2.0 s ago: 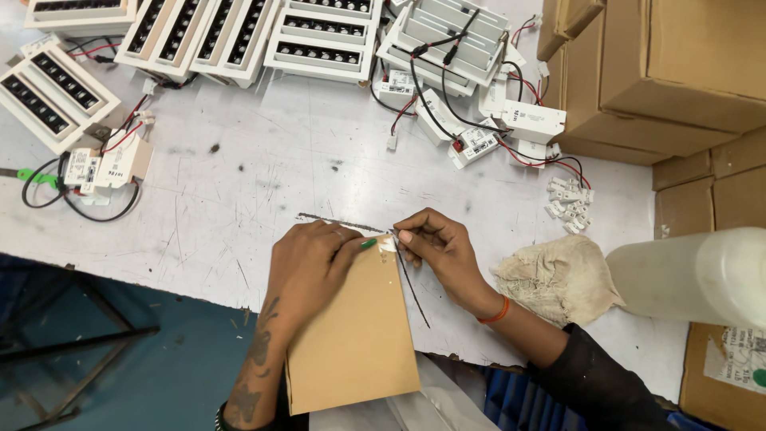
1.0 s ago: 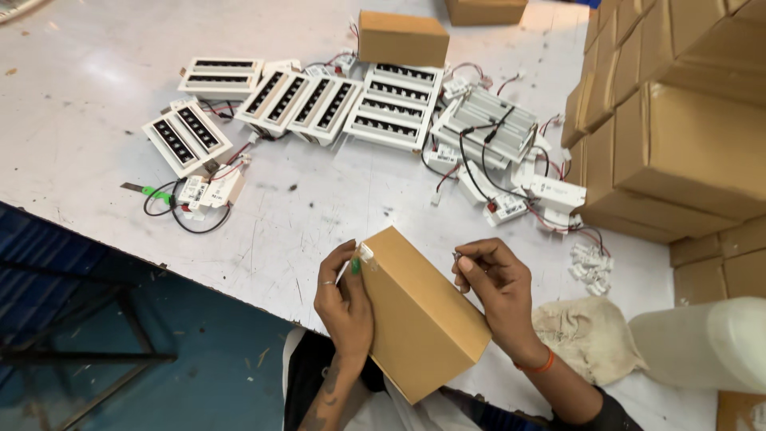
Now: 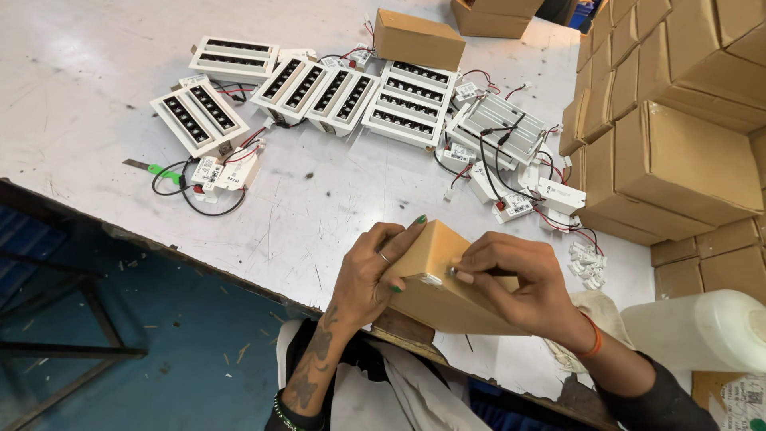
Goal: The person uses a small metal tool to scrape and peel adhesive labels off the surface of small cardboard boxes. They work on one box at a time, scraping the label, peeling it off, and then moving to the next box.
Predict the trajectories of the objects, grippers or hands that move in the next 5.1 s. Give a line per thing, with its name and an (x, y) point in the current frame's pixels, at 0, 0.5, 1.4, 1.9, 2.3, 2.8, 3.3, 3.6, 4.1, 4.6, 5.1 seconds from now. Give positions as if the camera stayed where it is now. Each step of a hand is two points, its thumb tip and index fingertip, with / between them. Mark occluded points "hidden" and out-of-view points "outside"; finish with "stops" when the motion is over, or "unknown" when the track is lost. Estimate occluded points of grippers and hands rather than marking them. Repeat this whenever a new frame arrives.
small brown cardboard box with white label: (449, 287) (451, 280) (458, 281) (457, 281) (456, 283) (459, 284) (458, 280) (457, 280) (460, 283) (458, 266) (453, 259)
left hand: (407, 284)/(420, 222) (421, 294)/(430, 225) (425, 296)/(436, 226) (425, 296)/(435, 224) (424, 299)/(437, 226) (425, 298)/(434, 227) (425, 295)/(435, 223) (427, 295)/(435, 223) (428, 298)/(438, 227) (443, 290)/(441, 219) (438, 279)/(430, 208)
right hand: (468, 275)/(461, 268) (471, 279)/(465, 274) (484, 278)/(470, 276) (482, 277)/(465, 275) (483, 279)/(465, 281) (485, 282)/(479, 284) (483, 272)/(471, 276) (483, 273)/(473, 278) (486, 283)/(475, 285) (477, 284)/(497, 279) (468, 277)/(479, 277)

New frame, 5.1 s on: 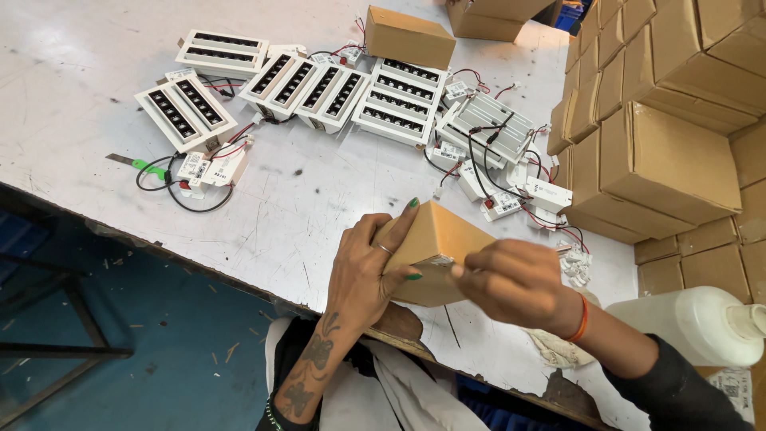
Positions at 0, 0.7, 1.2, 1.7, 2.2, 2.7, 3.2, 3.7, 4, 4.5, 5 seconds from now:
small brown cardboard box with white label: (438, 254) (436, 243) (438, 243) (453, 250) (440, 242) (436, 237) (437, 237) (444, 234) (454, 237) (396, 295) (406, 279)
thin metal scraper blade: hidden (488, 246) (522, 237) (501, 240) (482, 242) hidden hidden hidden (502, 267) hidden hidden
left hand: (423, 274)/(416, 203) (436, 264)/(410, 200) (428, 258)/(408, 200) (402, 237)/(394, 197) (419, 257)/(398, 200) (432, 269)/(402, 204) (433, 267)/(401, 205) (433, 259)/(400, 201) (418, 241)/(394, 196) (425, 236)/(398, 240) (429, 248)/(406, 211)
right hand: (453, 271)/(463, 271) (459, 251)/(466, 242) (460, 247)/(465, 244) (452, 257)/(472, 263) (454, 247)/(457, 236) (463, 251)/(461, 242) (461, 251)/(462, 240) (457, 251)/(462, 240) (441, 267)/(449, 261) (514, 215)/(495, 205) (499, 224)/(484, 215)

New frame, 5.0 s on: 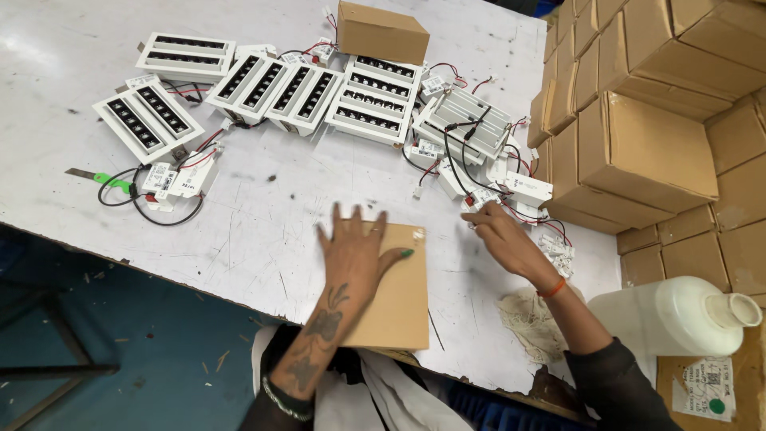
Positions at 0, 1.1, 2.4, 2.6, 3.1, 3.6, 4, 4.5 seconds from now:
small brown cardboard box with white label: (383, 285) (359, 261) stops
thin metal scraper blade: hidden (513, 248) (476, 273) stops
left hand: (406, 252)/(381, 215) (408, 238)/(420, 223) (412, 251)/(416, 222) stops
right hand: (476, 224)/(462, 215) (477, 255)/(472, 248) (430, 273)/(433, 270) (429, 273)/(436, 273) stops

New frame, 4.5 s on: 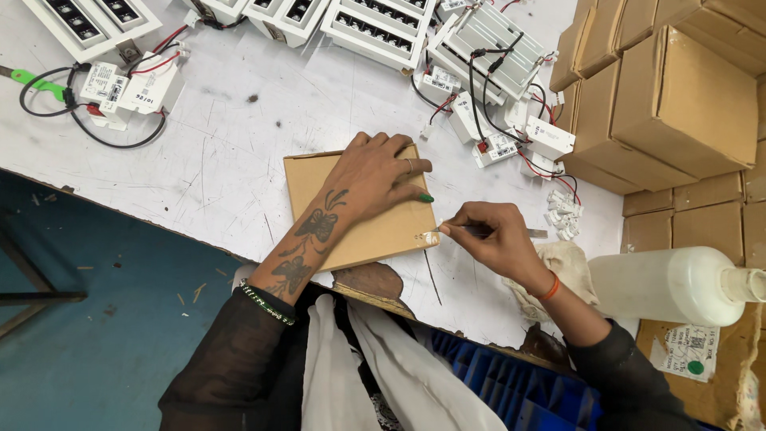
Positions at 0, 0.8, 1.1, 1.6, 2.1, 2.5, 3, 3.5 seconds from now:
thin metal scraper blade: (493, 231) (472, 225) (485, 211) (486, 218) stops
right hand: (446, 229)/(453, 233) (440, 234)/(451, 243) (460, 210)/(465, 213) (433, 237)/(434, 230) (434, 238)/(433, 232) (443, 244)/(455, 240) (441, 239)/(429, 230) (449, 243)/(451, 239)

